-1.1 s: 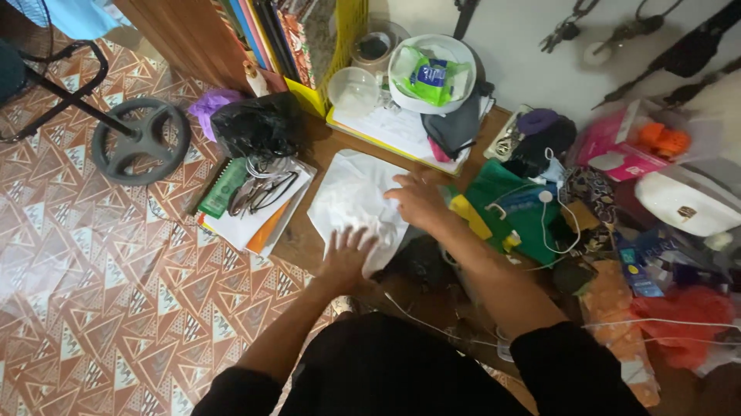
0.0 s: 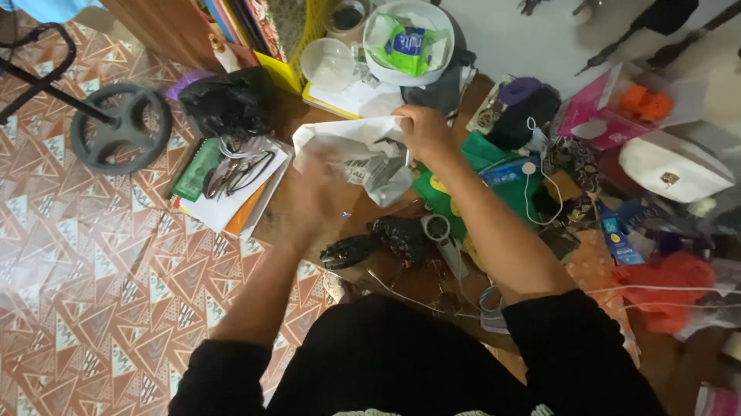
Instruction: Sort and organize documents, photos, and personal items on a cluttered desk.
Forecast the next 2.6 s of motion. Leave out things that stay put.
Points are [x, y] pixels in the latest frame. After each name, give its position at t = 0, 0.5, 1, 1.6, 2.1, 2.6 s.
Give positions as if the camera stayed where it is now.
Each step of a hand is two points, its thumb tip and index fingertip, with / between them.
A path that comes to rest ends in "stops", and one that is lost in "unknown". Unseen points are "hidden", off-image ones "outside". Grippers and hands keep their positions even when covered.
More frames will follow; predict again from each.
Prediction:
white plastic bag: [361, 153] [373, 175] [378, 215] stops
small knotted black plastic bag: [396, 237] [395, 221] [384, 195] [377, 160] [355, 55] outside
left hand: [343, 170]/[344, 165] [377, 238]/[379, 209] [373, 216]/[377, 196] [354, 163]/[351, 162] [354, 82]/[343, 53] [369, 30]/outside
right hand: [402, 115]/[396, 111] [416, 141]/[414, 135] [400, 194]/[398, 173] [390, 174]/[391, 146] [405, 151]/[404, 126] [449, 168]/[450, 152]

